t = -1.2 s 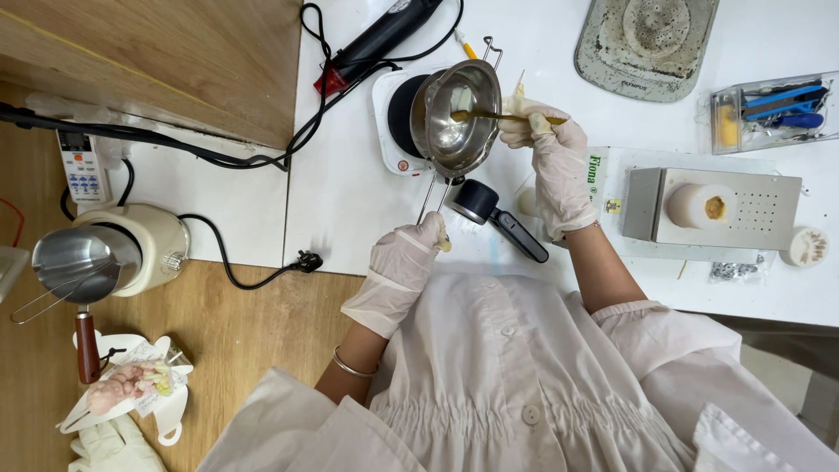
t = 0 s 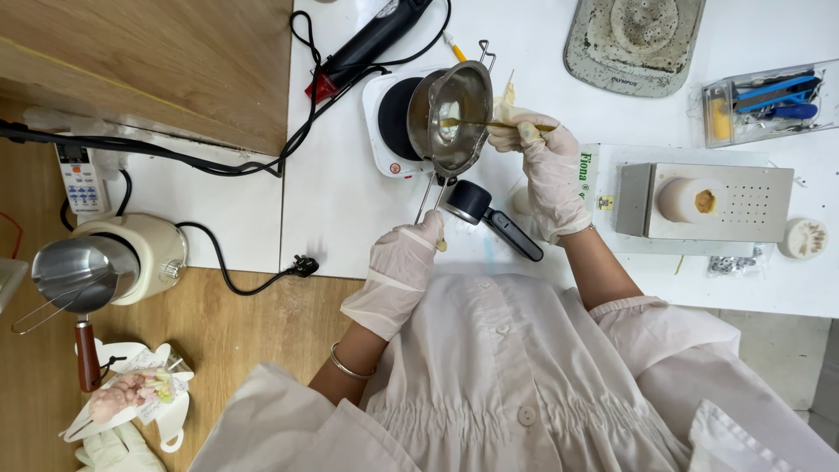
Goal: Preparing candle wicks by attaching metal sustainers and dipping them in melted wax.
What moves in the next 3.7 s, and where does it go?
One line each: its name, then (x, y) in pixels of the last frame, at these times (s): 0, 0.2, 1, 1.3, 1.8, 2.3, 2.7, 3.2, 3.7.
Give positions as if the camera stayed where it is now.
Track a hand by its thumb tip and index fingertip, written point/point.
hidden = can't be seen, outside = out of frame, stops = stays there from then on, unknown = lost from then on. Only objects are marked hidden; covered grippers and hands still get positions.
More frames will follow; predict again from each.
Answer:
steel melting pot with wire handle: (451, 117) (450, 120) (459, 117) (459, 117) (452, 119) (457, 114) (462, 110) (439, 117) (424, 114)
long gold spoon: (496, 125) (503, 127) (507, 137) (506, 137) (505, 116) (507, 130) (508, 141) (509, 129) (511, 132)
left hand: (432, 242)/(434, 228) (433, 242)/(436, 228) (437, 248)/(443, 225) (439, 247)/(446, 225) (437, 240)/(440, 226) (438, 234)/(448, 210) (447, 232)/(457, 207) (431, 243)/(426, 238) (441, 249)/(423, 244)
right hand: (526, 124)/(511, 117) (533, 128)/(518, 122) (535, 141)/(517, 128) (534, 139)/(516, 128) (531, 117)/(516, 109) (535, 131)/(519, 124) (540, 135)/(516, 133) (545, 119)/(523, 117) (553, 119)/(526, 118)

